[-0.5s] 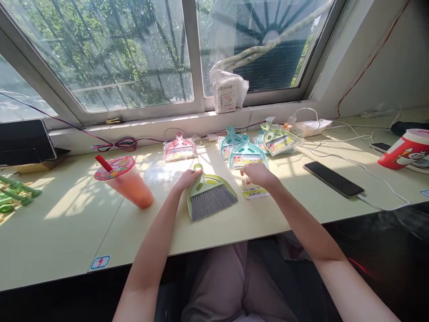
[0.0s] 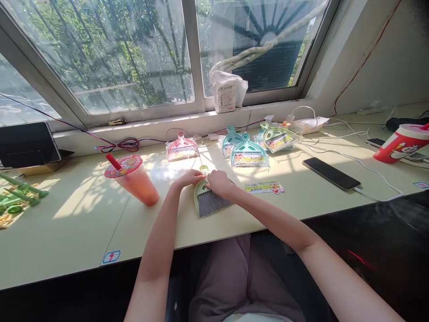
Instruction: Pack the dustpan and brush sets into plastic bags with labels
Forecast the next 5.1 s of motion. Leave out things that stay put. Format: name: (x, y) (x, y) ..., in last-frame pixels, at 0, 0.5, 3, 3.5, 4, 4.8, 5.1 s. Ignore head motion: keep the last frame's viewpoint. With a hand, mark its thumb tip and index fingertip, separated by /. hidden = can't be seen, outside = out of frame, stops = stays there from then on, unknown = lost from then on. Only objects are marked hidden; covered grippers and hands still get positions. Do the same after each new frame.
lime green dustpan: (209, 194) (219, 190) stops
small green brush with grey bristles: (212, 199) (223, 190) (282, 190) (282, 190) (282, 190) (275, 187) (275, 191)
left hand: (209, 179)/(200, 182) (212, 179)/(208, 181) (190, 162)/(191, 170) (197, 165)/(193, 172) (209, 174)/(201, 180) (210, 173)/(200, 179) (209, 173)/(202, 182)
right hand: (205, 185)/(210, 183) (213, 180)/(220, 178) unknown

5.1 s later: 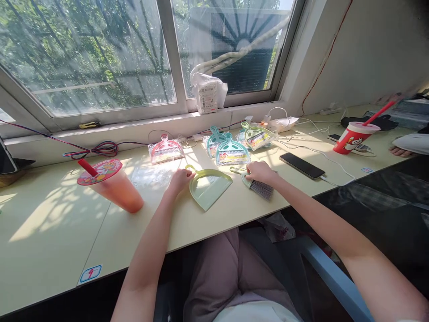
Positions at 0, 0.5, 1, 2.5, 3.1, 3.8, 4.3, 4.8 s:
lime green dustpan: (209, 188) (209, 188) (208, 189) (208, 193) (207, 193) (205, 186) (202, 176) (191, 169)
small green brush with grey bristles: (257, 185) (233, 180) (210, 191) (210, 195) (209, 195) (207, 190) (203, 179) (193, 171)
colourful paper label: hidden hidden (242, 179) (242, 179) (242, 179) (242, 179) (243, 179) (240, 218)
left hand: (195, 174)/(188, 183) (198, 172)/(191, 183) (190, 167)/(190, 169) (194, 171)/(184, 172) (193, 171)/(184, 172) (200, 171)/(194, 176) (196, 169)/(194, 173) (181, 160)/(185, 165)
right hand: (248, 176)/(250, 174) (223, 170)/(225, 170) (201, 179)/(206, 174) (198, 183)/(203, 182) (198, 184)/(202, 180) (199, 176)/(202, 177) (237, 190)/(234, 180) (246, 211)/(229, 209)

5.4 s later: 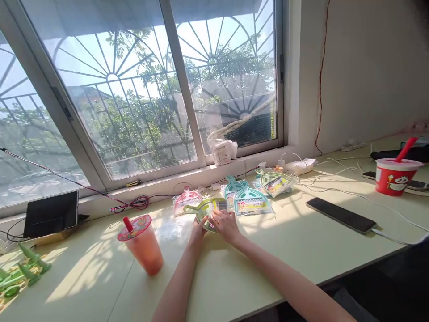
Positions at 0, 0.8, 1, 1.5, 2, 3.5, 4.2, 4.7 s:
lime green dustpan: (210, 214) (210, 209) (211, 210) (212, 211) (211, 212) (222, 211) (215, 210) (219, 203)
small green brush with grey bristles: (214, 212) (214, 209) (216, 208) (216, 211) (215, 212) (223, 211) (216, 211) (220, 204)
colourful paper label: (216, 213) (216, 210) (214, 211) (218, 213) (217, 214) (225, 213) (221, 212) (224, 206)
clear plastic bag: (172, 230) (172, 230) (172, 230) (172, 230) (172, 230) (188, 221) (191, 206) (189, 201)
left hand: (209, 216)/(204, 211) (212, 220)/(205, 211) (215, 221)/(208, 211) (215, 221)/(207, 211) (213, 221)/(206, 210) (198, 226)/(196, 220) (198, 214)/(201, 210) (191, 212)/(193, 206)
right hand: (210, 220)/(211, 219) (220, 216)/(219, 200) (220, 211)/(225, 200) (223, 215)/(220, 208) (222, 216)/(220, 205) (229, 215)/(229, 205) (222, 215)/(223, 203) (227, 210)/(230, 197)

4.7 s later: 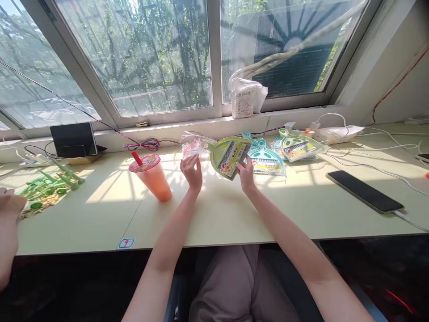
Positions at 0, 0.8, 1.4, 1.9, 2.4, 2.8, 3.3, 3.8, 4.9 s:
lime green dustpan: (228, 156) (220, 159) (224, 156) (226, 154) (226, 153) (224, 154) (233, 161) (239, 163) (224, 159)
small green brush with grey bristles: (229, 157) (222, 160) (226, 157) (228, 154) (228, 155) (226, 156) (235, 164) (241, 166) (226, 159)
colourful paper label: (233, 158) (227, 163) (230, 160) (233, 157) (233, 158) (232, 162) (242, 179) (244, 181) (229, 167)
clear plastic bag: (196, 147) (209, 146) (214, 145) (218, 149) (221, 149) (222, 149) (234, 155) (239, 158) (228, 156)
left hand: (197, 159)/(200, 154) (197, 153)/(203, 150) (203, 153)/(210, 151) (218, 159)/(219, 157) (224, 162)/(226, 158) (227, 166)/(223, 161) (235, 174)/(230, 163) (244, 180)/(228, 157) (225, 169)/(219, 160)
right hand: (236, 163)/(241, 151) (230, 166)/(234, 157) (233, 164)/(238, 156) (235, 162)/(241, 154) (235, 162)/(241, 155) (234, 164)/(239, 158) (248, 157)/(249, 158) (256, 158)/(257, 163) (235, 162)/(238, 161)

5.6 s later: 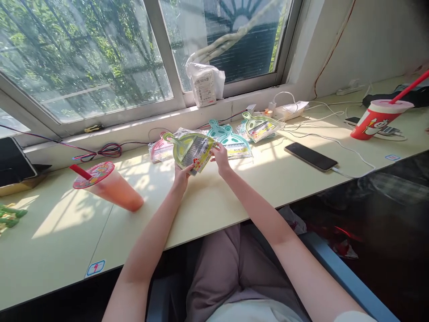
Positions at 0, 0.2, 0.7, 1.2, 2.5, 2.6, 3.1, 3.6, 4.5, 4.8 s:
colourful paper label: (202, 158) (203, 158) (207, 159) (208, 159) (201, 155) (201, 154) (201, 155) (201, 157) (194, 152) (196, 149)
right hand: (211, 150)/(210, 145) (212, 149)/(211, 145) (213, 149)/(216, 147) (212, 152)/(221, 142) (201, 154)/(203, 140) (202, 153)/(202, 140) (205, 151)/(208, 139) (206, 152)/(212, 139) (197, 153)/(202, 156) (197, 154)/(203, 154)

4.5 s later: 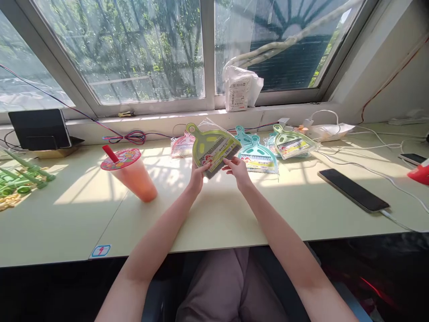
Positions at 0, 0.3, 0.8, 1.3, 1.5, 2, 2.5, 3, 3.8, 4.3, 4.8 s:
lime green dustpan: (213, 149) (216, 149) (217, 149) (206, 150) (216, 154) (217, 153) (226, 149) (269, 171) (255, 145) (252, 139) (253, 139)
small green brush with grey bristles: (216, 152) (218, 152) (219, 152) (207, 152) (217, 156) (218, 155) (226, 153) (269, 174) (255, 148) (252, 142) (253, 142)
colourful paper label: (219, 155) (221, 153) (220, 154) (207, 155) (218, 159) (219, 158) (227, 156) (268, 178) (255, 152) (253, 147) (255, 146)
clear plastic bag: (214, 147) (217, 146) (218, 148) (207, 149) (217, 153) (217, 152) (226, 149) (269, 171) (255, 145) (252, 139) (253, 139)
left hand: (212, 163)/(203, 150) (218, 165)/(210, 152) (216, 164)/(215, 159) (197, 163)/(199, 158) (209, 171)/(211, 170) (206, 161)/(208, 153) (210, 159)/(208, 152) (248, 178)/(246, 172) (241, 155)/(235, 148) (242, 148)/(234, 140) (246, 150)/(236, 140)
right hand: (221, 157)/(225, 160) (222, 157)/(227, 159) (226, 150)/(227, 159) (232, 154)/(230, 154) (237, 151)/(236, 153) (235, 156)/(234, 150) (243, 159)/(244, 151) (282, 190)/(282, 181) (273, 160)/(274, 147) (269, 149)/(265, 142) (270, 151)/(268, 141)

